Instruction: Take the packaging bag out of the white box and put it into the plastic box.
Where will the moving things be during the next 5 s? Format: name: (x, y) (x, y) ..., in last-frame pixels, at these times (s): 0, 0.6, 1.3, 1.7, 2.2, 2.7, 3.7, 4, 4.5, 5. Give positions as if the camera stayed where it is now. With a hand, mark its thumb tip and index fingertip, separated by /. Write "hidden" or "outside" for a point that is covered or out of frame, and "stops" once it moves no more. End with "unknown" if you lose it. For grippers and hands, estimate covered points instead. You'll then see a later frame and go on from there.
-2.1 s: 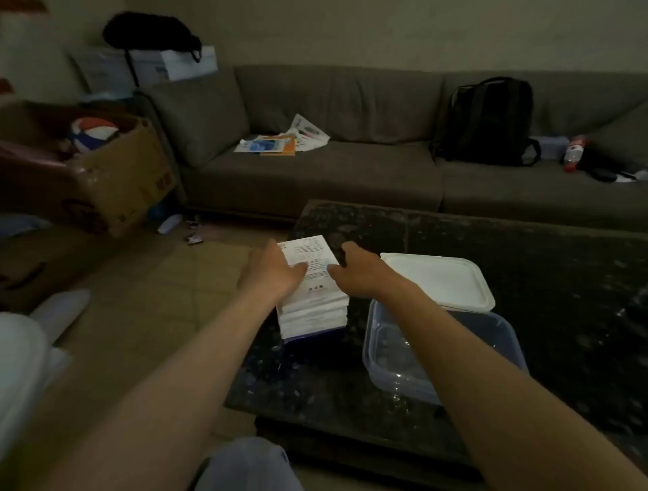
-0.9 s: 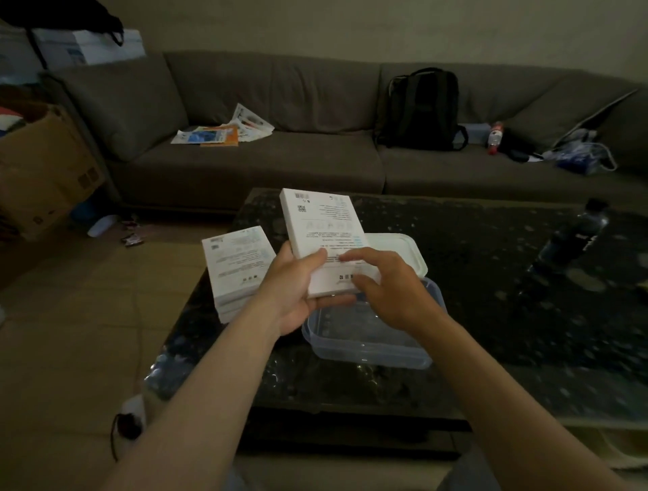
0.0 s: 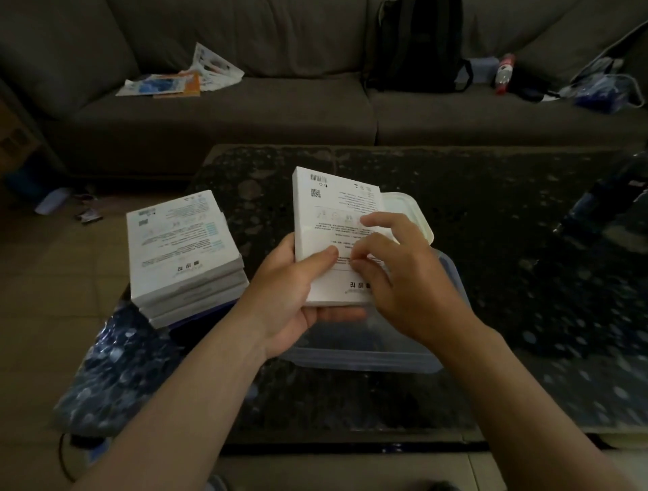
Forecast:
white printed cardboard box: (339, 238) (323, 233) (282, 217) (287, 208) (305, 218) (330, 231) (342, 235) (319, 222) (312, 216) (307, 221)
left hand: (337, 249)/(340, 227) (325, 243)/(325, 222) (285, 224)/(276, 207) (293, 225)/(283, 198) (298, 226)/(300, 208) (308, 237)/(330, 232) (315, 240)/(339, 232) (301, 229)/(320, 219) (320, 241)/(321, 210) (325, 248)/(322, 216)
right hand: (356, 261)/(353, 256) (364, 268)/(359, 262) (361, 269)/(360, 270) (375, 236)/(383, 238) (365, 255)/(370, 233) (379, 248)/(385, 216) (420, 224)/(398, 215) (385, 234)/(383, 231) (367, 238)/(353, 245) (365, 229)/(374, 253)

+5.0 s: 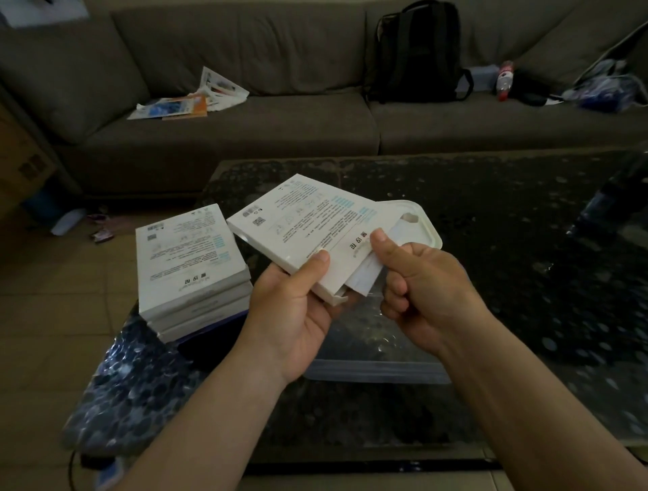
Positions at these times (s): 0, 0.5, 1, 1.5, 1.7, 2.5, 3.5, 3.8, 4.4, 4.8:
white printed cardboard box: (312, 229) (295, 226) (295, 219) (279, 223) (283, 217) (230, 210) (260, 223) (261, 225) (264, 223) (282, 220)
white sachet with teal label: (366, 275) (369, 257) (369, 263) (365, 263) (364, 253) (361, 299) (331, 327) (329, 328) (341, 334) (341, 334)
left hand: (331, 256)/(327, 224) (344, 265)/(323, 222) (340, 267)/(314, 227) (325, 262)/(303, 227) (326, 260)/(303, 224) (286, 244)/(252, 208) (312, 264)/(274, 231) (312, 268)/(276, 235) (312, 264)/(278, 229) (325, 268)/(293, 228)
right hand: (370, 234)/(381, 259) (365, 256)/(361, 261) (360, 258)/(362, 258) (386, 271)/(368, 222) (390, 254)/(374, 234) (379, 249)/(371, 245) (339, 359)/(317, 306) (337, 358)/(314, 308) (332, 276)/(332, 279) (343, 244)/(335, 256)

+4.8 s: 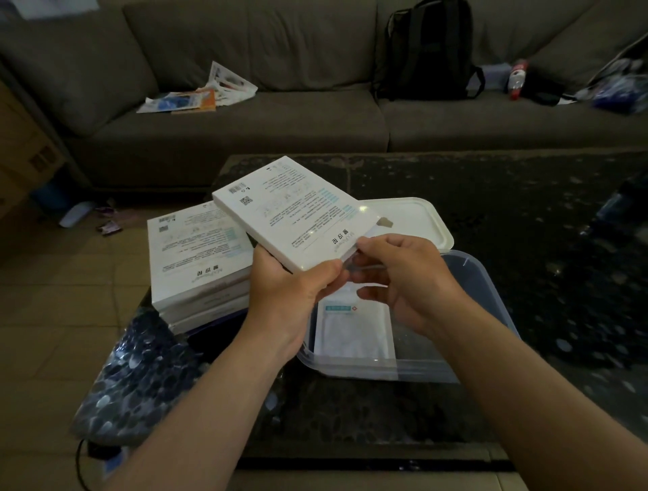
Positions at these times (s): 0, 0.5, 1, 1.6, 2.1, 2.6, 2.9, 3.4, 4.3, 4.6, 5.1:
white printed cardboard box: (296, 214) (299, 216) (288, 219) (307, 220) (321, 219) (314, 224) (305, 222) (303, 224) (304, 226) (311, 227) (332, 227)
white sachet with teal label: hidden (376, 238) (367, 251) (373, 251) (402, 235) (450, 252) (435, 310) (424, 337) (425, 338) (438, 343) (438, 343)
left hand: (339, 263)/(306, 223) (343, 263)/(307, 225) (340, 258)/(310, 224) (344, 251)/(319, 219) (352, 249)/(330, 218) (355, 261)/(324, 226) (359, 269)/(313, 231) (358, 271)/(312, 233) (353, 273)/(312, 234) (356, 268)/(318, 232) (364, 264)/(345, 225)
right hand: (358, 239)/(349, 251) (367, 247)/(354, 241) (383, 248)/(378, 245) (390, 237)/(391, 227) (446, 211)/(440, 208) (485, 200)/(477, 206) (425, 250)/(421, 256) (387, 334)/(377, 292) (409, 356)/(394, 301) (395, 316)/(393, 292) (393, 251)/(381, 238)

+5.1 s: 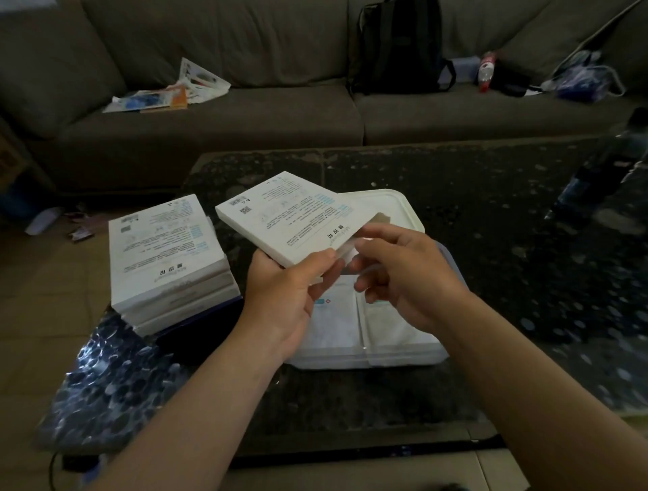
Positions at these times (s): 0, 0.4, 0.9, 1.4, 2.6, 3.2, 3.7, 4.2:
white printed cardboard box: (296, 219) (311, 215) (285, 212) (272, 213) (250, 206) stops
white sachet with teal label: hidden hidden (344, 245) (357, 233) (338, 299) (327, 316) stops
left hand: (329, 254)/(310, 217) (337, 257)/(321, 217) (319, 250)/(303, 216) (311, 243)/(287, 211) (295, 243)/(263, 212) stops
right hand: (357, 240)/(345, 228) (357, 262)/(337, 243) (362, 248)/(367, 240) (393, 219)/(392, 226) (360, 277)/(341, 252) (335, 341)/(313, 290) (335, 347)/(310, 297) (327, 272)/(326, 268)

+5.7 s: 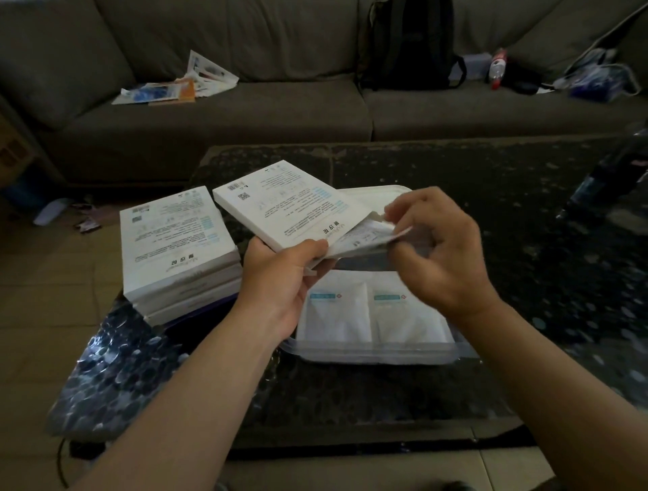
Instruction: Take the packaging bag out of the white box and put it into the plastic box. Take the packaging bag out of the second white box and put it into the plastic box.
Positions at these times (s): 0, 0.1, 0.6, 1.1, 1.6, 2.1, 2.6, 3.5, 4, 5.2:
white printed cardboard box: (291, 206) (286, 205) (277, 202) (281, 203) (282, 202) (283, 202) (292, 198) (555, 210) (587, 267) (571, 273)
white sachet with teal label: (369, 237) (381, 230) (410, 278) (405, 300) (397, 311) (398, 312) (399, 312) (407, 322) stops
left hand: (325, 246)/(307, 216) (323, 243)/(302, 212) (322, 242)/(289, 208) (323, 244)/(293, 214) (327, 246)/(295, 216) (326, 246)/(294, 216) (332, 246)/(304, 215) (509, 231)/(510, 222) (547, 252)/(544, 235) (148, 201)/(151, 184)
right hand: (381, 235)/(387, 235) (404, 220)/(400, 218) (418, 231)/(409, 244) (398, 271)/(387, 241) (365, 336)/(359, 283) (377, 339)/(376, 285) (376, 335)/(376, 285) (591, 223)/(582, 220) (616, 283)/(606, 287) (271, 223)/(267, 227)

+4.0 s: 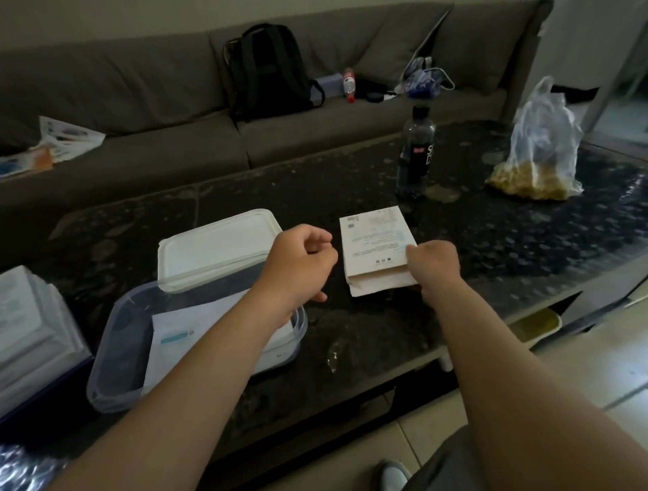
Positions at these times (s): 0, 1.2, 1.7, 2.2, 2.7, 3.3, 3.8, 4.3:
white printed cardboard box: (377, 244) (346, 256) stops
white printed cardboard box: (16, 309) (16, 309) outside outside (114, 266) (156, 265) (159, 264) (149, 261)
left hand: (330, 243)/(331, 229) outside outside outside (67, 295)/(82, 274) (122, 297)/(128, 272) (128, 295)/(131, 271) (120, 296)/(119, 270)
right hand: (410, 249)/(406, 254) (62, 289)/(61, 295) (11, 324)/(22, 329) (26, 304)/(30, 300) (121, 295)/(116, 254) (146, 303)/(145, 296) (154, 303)/(155, 291) (151, 308)/(149, 293)

